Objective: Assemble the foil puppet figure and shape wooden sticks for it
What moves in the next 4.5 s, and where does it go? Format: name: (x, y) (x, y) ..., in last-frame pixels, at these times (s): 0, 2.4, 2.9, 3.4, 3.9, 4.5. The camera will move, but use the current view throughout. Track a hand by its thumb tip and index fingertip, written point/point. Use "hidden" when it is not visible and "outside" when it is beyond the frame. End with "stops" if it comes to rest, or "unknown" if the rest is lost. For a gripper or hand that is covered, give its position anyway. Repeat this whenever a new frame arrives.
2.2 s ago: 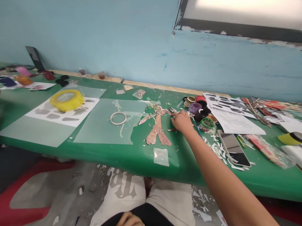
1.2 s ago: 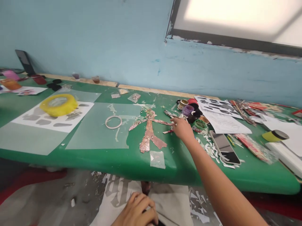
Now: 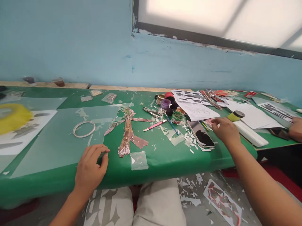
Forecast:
white paper sheet with line drawings: (199, 111) (214, 124) (208, 124) (220, 111) (213, 109) (207, 106)
right hand: (213, 124)/(211, 123) (233, 136)/(234, 138) (232, 137)/(234, 137) (243, 118)/(246, 118) unknown

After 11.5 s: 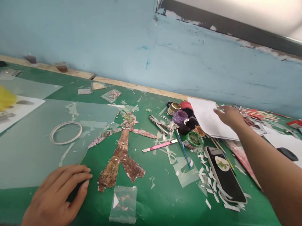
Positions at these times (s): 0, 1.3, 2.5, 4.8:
clear plastic bag of red-wrapped chopsticks: (243, 160) (243, 160) (243, 160) (240, 154)
left hand: (86, 183)/(90, 179) (84, 182)/(88, 183) (81, 186)/(87, 182) (79, 188)/(86, 186)

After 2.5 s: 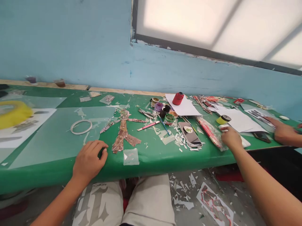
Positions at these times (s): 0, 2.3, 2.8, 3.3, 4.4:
clear plastic bag of red-wrapped chopsticks: (211, 133) (204, 126) (202, 128) (203, 123) hidden
right hand: (222, 132)/(219, 129) (212, 129)/(215, 131) (202, 133)/(206, 136) (208, 132)/(209, 134) unknown

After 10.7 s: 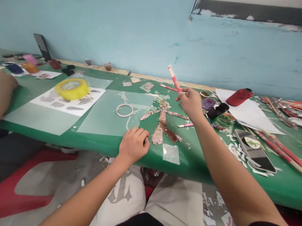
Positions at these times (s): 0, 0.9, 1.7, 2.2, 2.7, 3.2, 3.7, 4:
pair of wooden chopsticks: (175, 80) (163, 109) (160, 107) (161, 109) (166, 112) (160, 116) (157, 129) (164, 123)
red chopstick wrapper: (176, 82) (169, 113) (180, 114) (263, 159) hidden hidden hidden hidden
left hand: (144, 138)/(147, 140) (167, 103)/(168, 110) (130, 96)/(136, 98) (134, 98)/(140, 100) (143, 99)/(148, 100) (145, 103)/(151, 101) (145, 104)/(152, 104) (160, 99)/(164, 98)
right hand: (179, 94)/(176, 93) (173, 119)/(166, 115) (195, 113)/(188, 117) (278, 173)/(266, 171) outside (169, 146)/(172, 136) (198, 127)/(192, 120) (196, 122)/(194, 121)

